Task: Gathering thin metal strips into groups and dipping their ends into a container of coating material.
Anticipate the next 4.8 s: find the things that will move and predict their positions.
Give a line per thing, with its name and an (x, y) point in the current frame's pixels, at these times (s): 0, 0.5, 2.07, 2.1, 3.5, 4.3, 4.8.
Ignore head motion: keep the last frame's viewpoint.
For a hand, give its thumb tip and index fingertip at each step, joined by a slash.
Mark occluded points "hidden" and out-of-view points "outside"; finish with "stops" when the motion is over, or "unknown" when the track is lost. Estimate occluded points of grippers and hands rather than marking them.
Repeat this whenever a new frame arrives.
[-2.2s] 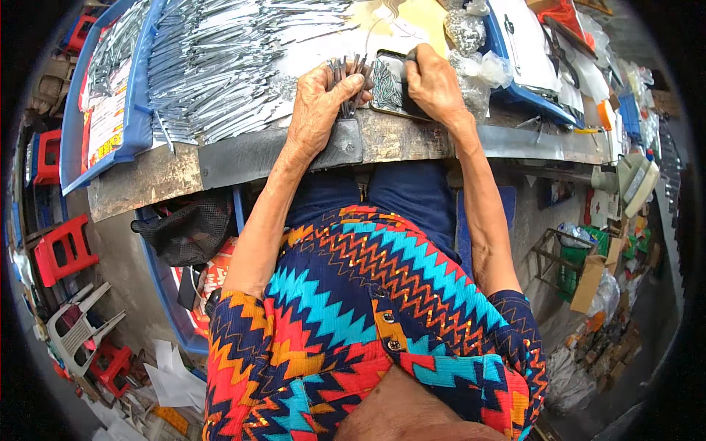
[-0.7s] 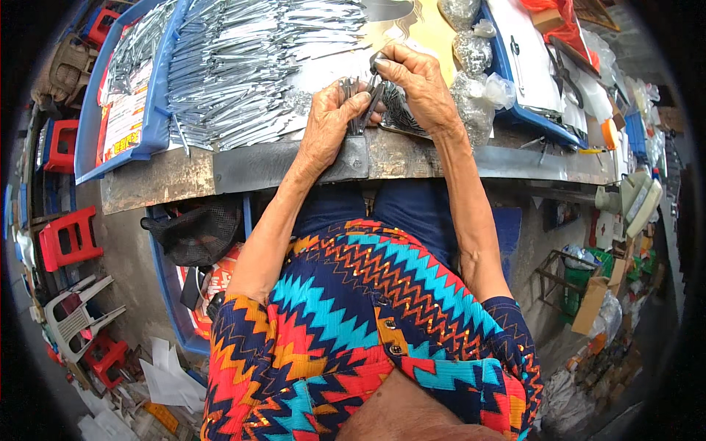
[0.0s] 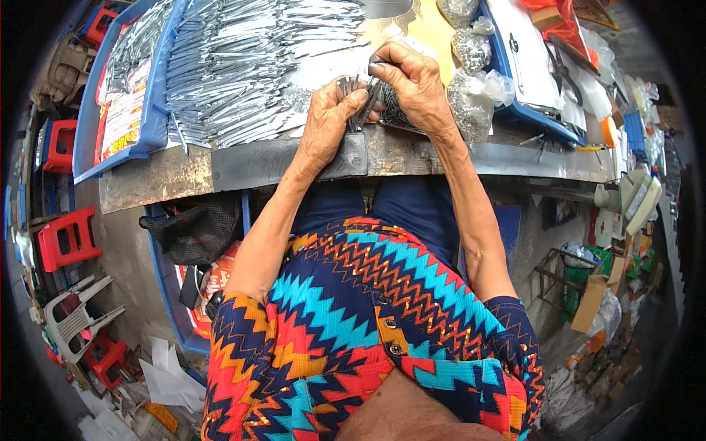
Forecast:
right hand: (374, 69)/(375, 66) (377, 61)/(381, 68) (395, 80)/(402, 74) (396, 82)/(402, 75) (401, 56)/(392, 55) (360, 62)/(360, 62) (358, 62)/(359, 66)

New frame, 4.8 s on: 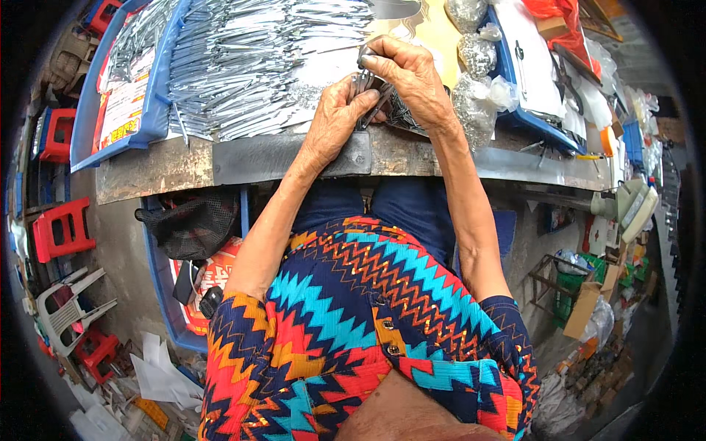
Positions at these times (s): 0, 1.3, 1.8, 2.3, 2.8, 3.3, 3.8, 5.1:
left hand: (377, 94)/(382, 92) (376, 92)/(377, 105) (381, 94)/(382, 105) (376, 94)/(371, 105) (380, 93)/(380, 105) (379, 95)/(377, 110) (376, 92)/(383, 92) (374, 94)/(380, 91)
right hand: (366, 60)/(366, 65) (361, 67)/(367, 64) (361, 70)/(365, 62) (360, 78)/(364, 67) (369, 68)/(370, 65) (364, 72)/(370, 66) (434, 88)/(434, 83) (416, 107)/(421, 101)

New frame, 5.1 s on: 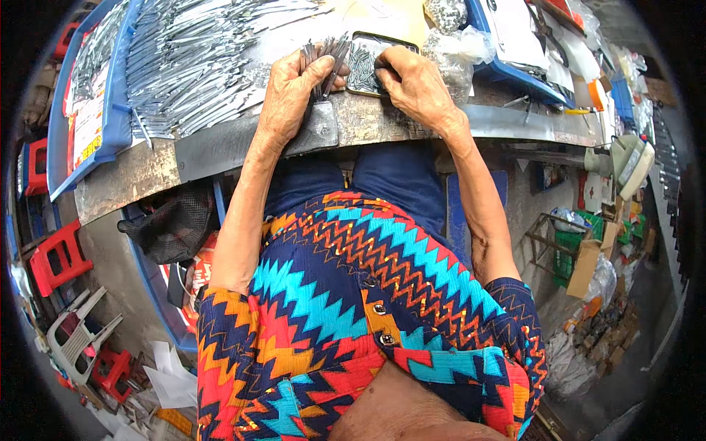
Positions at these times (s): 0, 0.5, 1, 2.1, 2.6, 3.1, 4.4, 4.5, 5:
left hand: (332, 60)/(340, 58) (331, 59)/(339, 62) (332, 60)/(340, 63) (333, 60)/(341, 61) (333, 61)/(342, 57) (332, 60)/(344, 58) (335, 61)/(344, 64) (337, 58)/(346, 63) (335, 64)/(337, 80)
right hand: (382, 69)/(387, 62) (362, 66)/(369, 53) (370, 71)/(383, 65) (383, 56)/(377, 53) (382, 46)/(384, 42) (389, 44)/(383, 33) (318, 32)/(318, 40) (318, 27)/(322, 35) (321, 38)/(329, 35)

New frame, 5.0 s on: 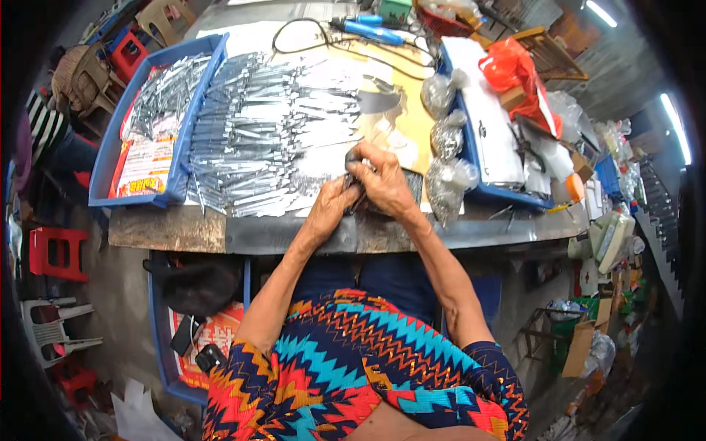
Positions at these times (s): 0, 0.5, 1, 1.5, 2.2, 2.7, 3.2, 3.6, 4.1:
left hand: (359, 186)/(359, 198) (355, 183)/(361, 192) (355, 184)/(360, 193) (353, 181)/(359, 186) (355, 174)/(361, 162) (352, 180)/(358, 167) stops
right hand: (353, 166)/(358, 163) (348, 168)/(351, 165) (351, 171)/(352, 172) (350, 169)/(352, 165) (413, 155)/(413, 149) (399, 188)/(403, 182) (389, 183)/(397, 178) (394, 183)/(402, 178) (405, 179)/(404, 183)

